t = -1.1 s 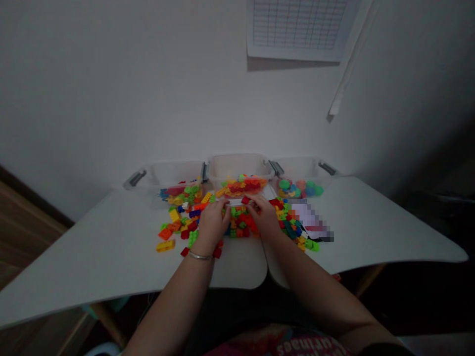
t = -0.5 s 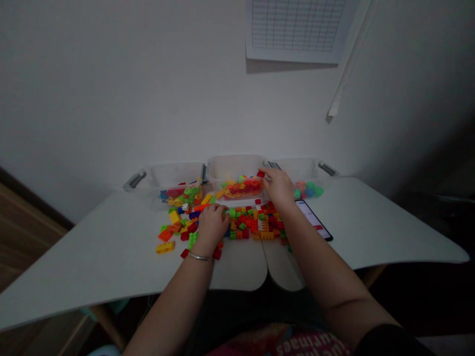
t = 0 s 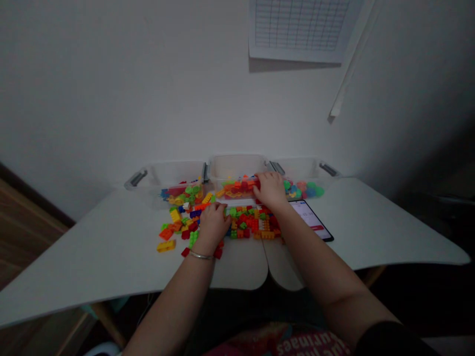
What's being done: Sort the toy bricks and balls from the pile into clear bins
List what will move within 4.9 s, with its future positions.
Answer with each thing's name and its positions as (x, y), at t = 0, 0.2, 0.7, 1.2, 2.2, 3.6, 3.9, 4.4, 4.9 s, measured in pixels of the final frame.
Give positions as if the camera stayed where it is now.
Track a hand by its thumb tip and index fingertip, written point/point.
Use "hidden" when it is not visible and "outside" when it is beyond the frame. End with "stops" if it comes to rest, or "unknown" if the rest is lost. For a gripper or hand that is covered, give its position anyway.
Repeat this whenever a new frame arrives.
small lime green brick: (241, 210) (241, 210) (241, 210) (241, 210) (245, 211) hidden hidden (257, 184) (257, 184)
left hand: (227, 215)/(226, 205) (227, 215)/(225, 205) (226, 214)/(221, 206) (225, 214)/(224, 209) (236, 216)/(242, 206) (228, 207)/(230, 197) (230, 208)/(231, 198) (232, 208)/(233, 199) (235, 210)/(237, 201)
right hand: (255, 186)/(255, 176) (255, 187)/(255, 175) (248, 207)/(243, 194) (243, 220)/(237, 210) (245, 216)/(242, 207) (256, 176)/(257, 180) (255, 177)/(256, 179) (250, 198)/(248, 191) (243, 209)/(241, 205)

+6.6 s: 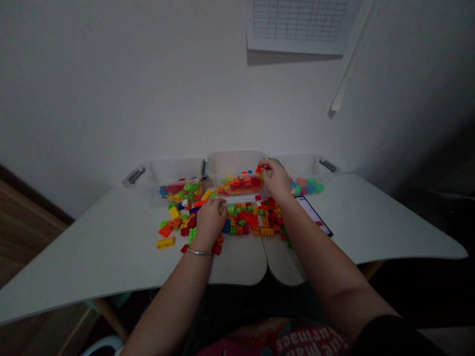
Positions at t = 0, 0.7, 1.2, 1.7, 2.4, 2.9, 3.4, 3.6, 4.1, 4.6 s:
orange toy brick: (260, 168) (250, 178) (253, 178) (253, 178) hidden hidden hidden hidden hidden hidden
lime green toy brick: (231, 209) (231, 209) (231, 209) (232, 205) (235, 209) (240, 204) (255, 170) (256, 163) hidden hidden
left hand: (224, 208)/(225, 203) (229, 213)/(229, 208) (228, 213)/(228, 213) (233, 209)/(233, 199) (238, 213)/(240, 206) (235, 210)/(238, 203) (231, 211)/(235, 204) (231, 212)/(234, 206) (231, 213)/(233, 208) (231, 214)/(230, 209)
right hand: (264, 170)/(258, 166) (249, 184)/(250, 172) (253, 180)/(252, 168) (243, 207)/(241, 195) (241, 210)/(241, 205) (244, 208)/(244, 203) (259, 173)/(251, 167) (258, 166)/(251, 159) (245, 179)/(246, 174) (247, 182)/(245, 173)

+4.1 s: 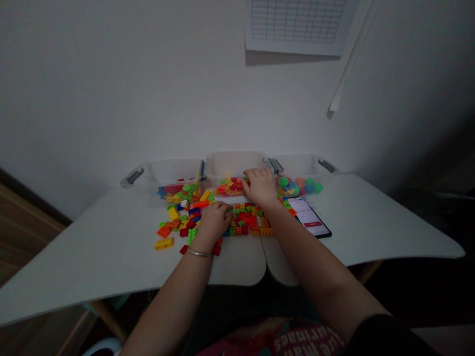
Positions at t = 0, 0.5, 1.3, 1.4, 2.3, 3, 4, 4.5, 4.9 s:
small lime green brick: (237, 211) (237, 211) (237, 210) (232, 206) (238, 202) (256, 169) hidden hidden hidden
right hand: (243, 179)/(244, 175) (246, 182)/(244, 173) (232, 213)/(229, 200) (233, 211)/(231, 199) (238, 203)/(235, 198) (256, 171)/(250, 166) (250, 178)/(248, 170) (241, 208)/(236, 200) (237, 212)/(236, 204)

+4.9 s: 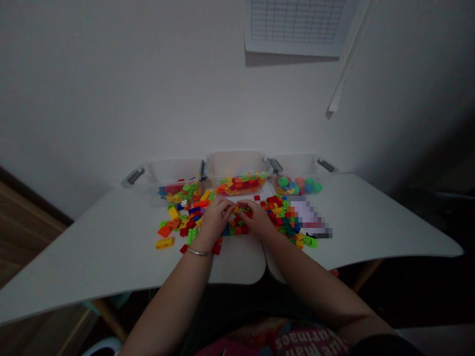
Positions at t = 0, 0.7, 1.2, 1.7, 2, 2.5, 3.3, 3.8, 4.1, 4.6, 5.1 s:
yellow toy brick: (236, 210) (238, 208) (249, 189) (258, 169) hidden hidden hidden hidden hidden hidden hidden
left hand: (233, 206)/(234, 208) (231, 210)/(234, 207) (234, 213)/(236, 210) (237, 219)/(240, 215) (236, 218)/(238, 215) (237, 216)/(240, 211) (233, 215)/(236, 208) (231, 214)/(234, 213) (233, 213)/(233, 213) (235, 210)/(235, 210) (235, 209)/(237, 209)
right hand: (237, 211)/(236, 204) (238, 213)/(239, 207) (252, 193)/(250, 187) (263, 169)/(256, 166) (253, 171)/(250, 174) (247, 177)/(246, 176) (239, 215)/(236, 206) stops

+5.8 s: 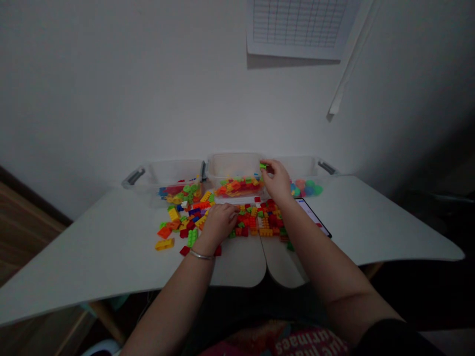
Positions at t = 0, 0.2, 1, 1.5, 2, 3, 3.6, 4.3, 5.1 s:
small lime green brick: hidden hidden hidden hidden hidden (245, 209) (258, 179) hidden hidden
left hand: (236, 216)/(239, 213) (237, 217)/(240, 213) (238, 219)/(240, 214) (236, 218)/(238, 216) (236, 217)/(237, 214) (236, 216)/(242, 207) (247, 233)/(246, 218) (242, 225)/(243, 218) (239, 223)/(242, 215)
right hand: (264, 170)/(258, 164) (260, 171)/(253, 168) (252, 179)/(250, 174) (242, 201)/(239, 199) (243, 215)/(242, 212) (244, 212)/(241, 206) (259, 180)/(254, 176) (251, 175)/(251, 179) (245, 209)/(239, 205)

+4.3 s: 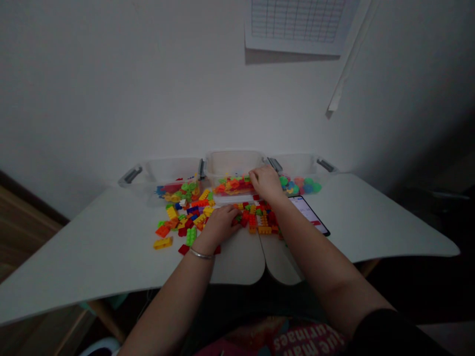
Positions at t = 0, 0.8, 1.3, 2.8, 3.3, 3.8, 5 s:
small lime green brick: hidden hidden (238, 211) (256, 171) (243, 182) (243, 182) hidden
left hand: (240, 223)/(242, 216) (237, 221)/(240, 213) (236, 215)/(238, 208) (234, 215)/(234, 210) (235, 215)/(235, 210) (235, 215)/(234, 213) (236, 217)/(236, 208)
right hand: (250, 173)/(249, 177) (243, 208)/(237, 203) (243, 216)/(235, 206) (256, 170)/(251, 168) (240, 172)/(250, 180) (244, 170)/(248, 175) (241, 213)/(237, 206)

